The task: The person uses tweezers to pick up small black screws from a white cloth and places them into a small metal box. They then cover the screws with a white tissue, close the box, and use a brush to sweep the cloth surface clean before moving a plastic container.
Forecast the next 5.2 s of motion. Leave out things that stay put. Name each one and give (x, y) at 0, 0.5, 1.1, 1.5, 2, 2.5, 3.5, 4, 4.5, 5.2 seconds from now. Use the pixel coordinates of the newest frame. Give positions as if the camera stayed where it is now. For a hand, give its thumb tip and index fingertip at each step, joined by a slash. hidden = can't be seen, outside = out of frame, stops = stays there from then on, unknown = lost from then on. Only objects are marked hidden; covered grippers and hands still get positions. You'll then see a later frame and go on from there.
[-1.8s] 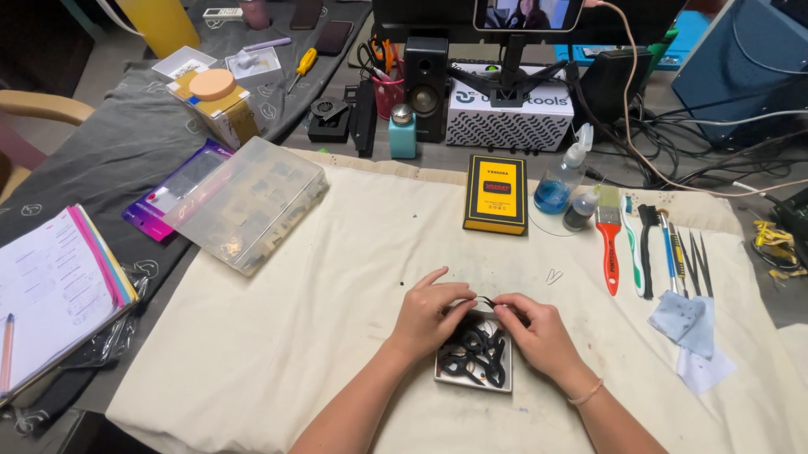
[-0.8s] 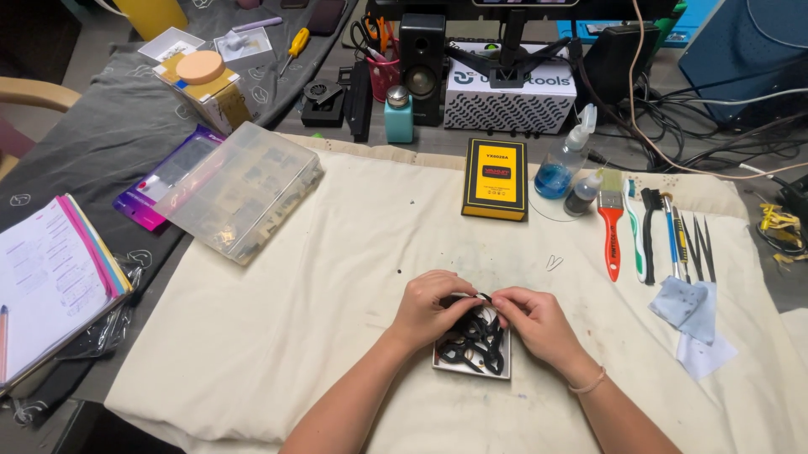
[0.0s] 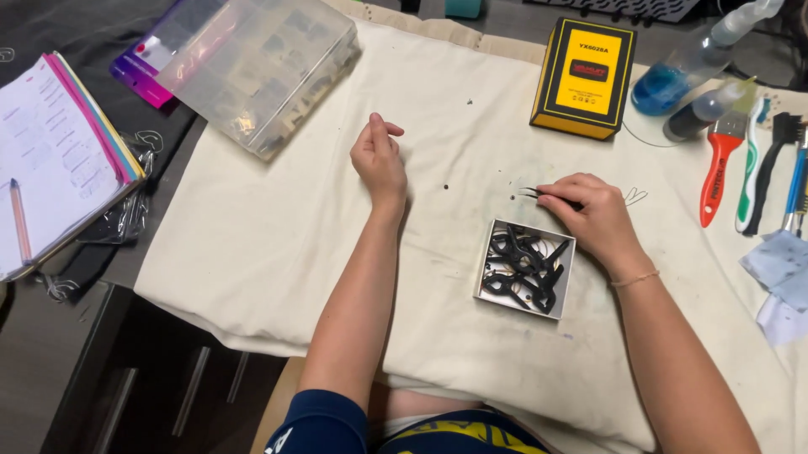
curved black tweezers: (553, 197) (544, 201) (565, 227) (541, 188) (541, 187) (539, 188) (532, 183) (529, 178) (569, 212) (476, 182)
right hand: (541, 197)/(537, 187) (535, 198)/(535, 194) (547, 235)/(537, 229) (532, 187)/(531, 179) (534, 184)/(533, 182) (533, 185)/(533, 185) (523, 184)/(520, 175) (521, 176)/(520, 173) (554, 217)/(548, 220) (467, 188)/(463, 179)

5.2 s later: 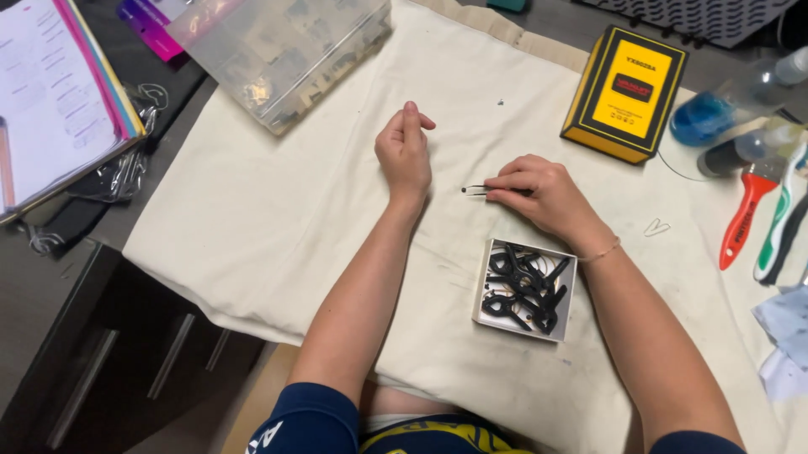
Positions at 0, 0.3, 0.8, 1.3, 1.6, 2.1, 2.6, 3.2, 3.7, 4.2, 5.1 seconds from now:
curved black tweezers: (499, 189) (498, 182) (609, 202) (663, 252) (551, 113) (529, 98) (529, 104) (687, 342) (789, 367) stops
light blue wipe: (785, 319) (785, 319) (785, 319) (785, 319) (785, 319) (785, 319) (785, 319) (785, 319) (796, 296) (677, 273) (602, 281)
small black screw: (463, 189) (463, 189) (491, 226) hidden hidden hidden hidden hidden hidden hidden hidden
left hand: (409, 105)/(433, 130) (415, 107)/(439, 130) (408, 105)/(433, 130) (408, 106)/(433, 132) (417, 107)/(441, 133) (419, 108)/(443, 133) (420, 106)/(444, 131) (503, 183)/(483, 196) (529, 229)/(516, 237) (536, 220)/(527, 214) (600, 309)/(606, 264)
right hand: (487, 194)/(484, 183) (487, 189)/(485, 182) (515, 219)/(511, 218) (540, 258)/(530, 254) (525, 122)/(524, 115) (520, 110)/(521, 111) (523, 114)/(521, 116) (573, 284)/(571, 274) (780, 278)/outside (728, 255)/(718, 249) (625, 291)/(596, 277)

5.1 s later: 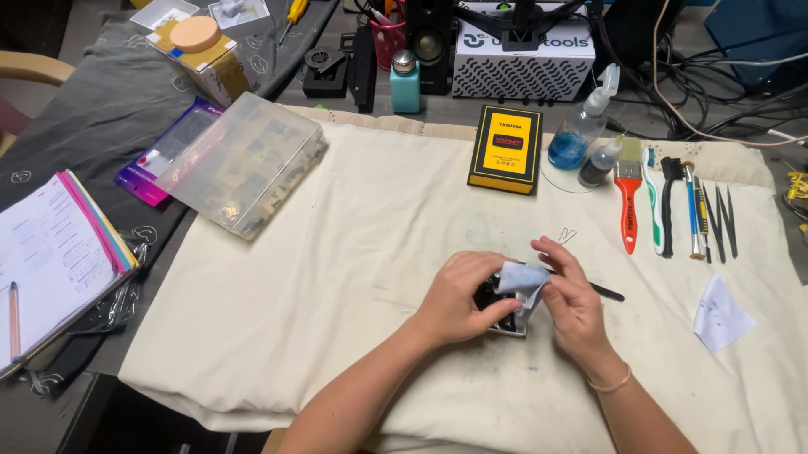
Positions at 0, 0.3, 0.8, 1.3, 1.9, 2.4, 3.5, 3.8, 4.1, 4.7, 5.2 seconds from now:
light blue wipe: (524, 282) (505, 289) (494, 288) (502, 277) (493, 282) (491, 279) (503, 281) stops
white stained wipe: (721, 315) (721, 315) (721, 315) (721, 315) (721, 315) (721, 315) (737, 282) (589, 273) (525, 302) (521, 287) (516, 281)
left hand: (524, 303)/(517, 266) (507, 288)/(510, 270) (495, 270)/(496, 265) (478, 288)/(478, 264) (466, 295)/(474, 276) (470, 280)/(473, 265) (490, 283)/(490, 274) (511, 313)/(505, 248) (515, 324)/(505, 309) (494, 284)/(477, 258) (484, 293)/(495, 269)
right hand: (541, 284)/(521, 282) (524, 292)/(506, 274) (523, 286)/(524, 278) (532, 275)/(533, 264) (523, 284)/(531, 258) (520, 277)/(526, 259) (780, 259)/(755, 287) (591, 297)/(607, 296) (533, 312)/(555, 313) (557, 285)/(587, 277) (546, 282)/(565, 265)

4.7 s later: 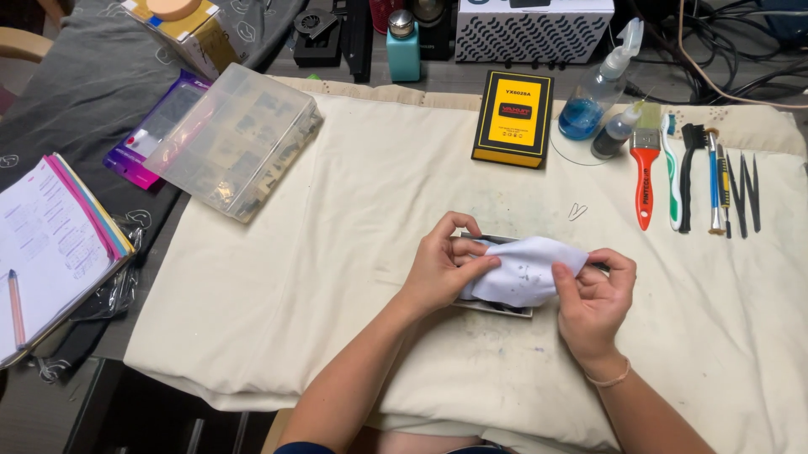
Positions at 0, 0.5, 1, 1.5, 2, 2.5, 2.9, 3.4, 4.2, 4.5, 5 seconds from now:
small square box of black clamps: (495, 279) (495, 279) (495, 279) (495, 279) (495, 279) (495, 279) (495, 279) (495, 279) (497, 258) (509, 116) (513, 96)
white stained wipe: (524, 271) (519, 264) (505, 269) (500, 268) (486, 262) (486, 262) (486, 262) (486, 262) (495, 251) (507, 112) (507, 89)
bent metal paper clip: (577, 212) (577, 212) (577, 212) (577, 212) (577, 212) (521, 252) (468, 279) (468, 272) (466, 260) (487, 123) hidden
left hand: (496, 265)/(479, 239) (486, 273)/(497, 249) (475, 285)/(490, 249) (468, 284)/(478, 256) (455, 232)/(461, 218) (458, 232)/(461, 223) (458, 239)/(460, 231) (458, 239)/(461, 231) (433, 194)/(431, 192) (433, 196)/(435, 197) (431, 201)/(431, 200)
right hand: (562, 264)/(594, 255) (551, 261)/(571, 243) (533, 273)/(536, 247) (530, 272)/(532, 249) (577, 216)/(586, 200) (532, 255)/(534, 251) (479, 275)/(481, 274) (476, 271)/(469, 265) (503, 306)/(499, 218) (515, 166)/(526, 86) (523, 124)/(530, 47)

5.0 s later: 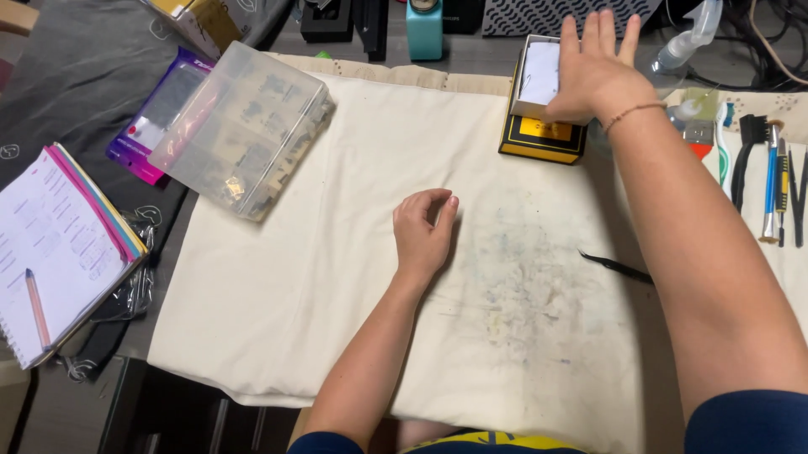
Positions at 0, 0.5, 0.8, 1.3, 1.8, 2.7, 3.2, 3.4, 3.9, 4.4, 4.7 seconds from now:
curved black tweezers: (619, 266) (619, 266) (683, 250) outside outside outside outside outside hidden hidden hidden
small square box of black clamps: (547, 78) (557, 96) stops
white stained wipe: (543, 73) (561, 83) stops
red-handled paintbrush: (699, 141) (699, 141) (699, 141) (699, 141) (699, 141) (771, 260) outside outside (557, 256) (569, 242) (333, 427)
left hand: (452, 201)/(452, 198) (520, 156)/(490, 127) (517, 157)/(491, 140) (513, 157)/(494, 141) (515, 159)/(496, 144) (356, 241)/(359, 240) (239, 306)/(211, 300) (206, 315)/(176, 311) (149, 350)/(150, 347) (146, 347)/(145, 347) (149, 339)/(146, 345)
right hand: (557, 112)/(571, 19) (623, 288)/(639, 245) (657, 257)/(662, 247) outside (806, 213)/outside (784, 275)/outside outside outside (553, 254)/(562, 277) (579, 239)/(567, 248) (354, 426)/(359, 422)

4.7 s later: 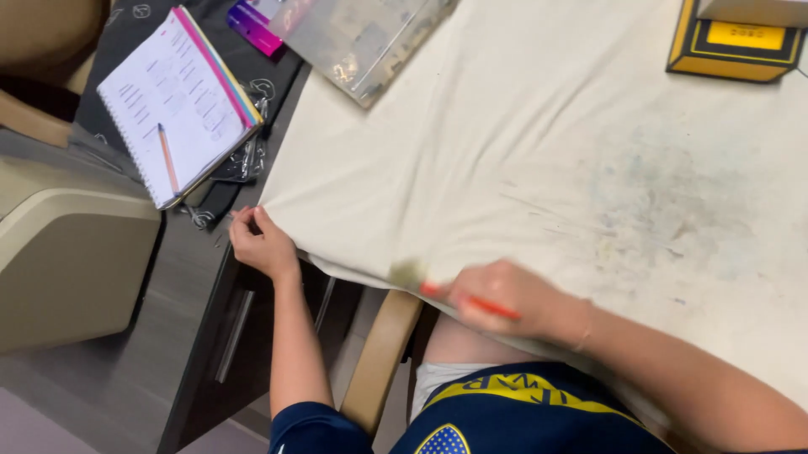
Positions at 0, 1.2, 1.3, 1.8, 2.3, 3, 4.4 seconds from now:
red-handled paintbrush: (449, 295) outside outside (398, 343) (517, 8) outside (796, 299)
right hand: (455, 308)/(456, 307) outside outside (397, 339)/(384, 350) (507, 14)/(504, 10) outside (751, 293)/(759, 311)

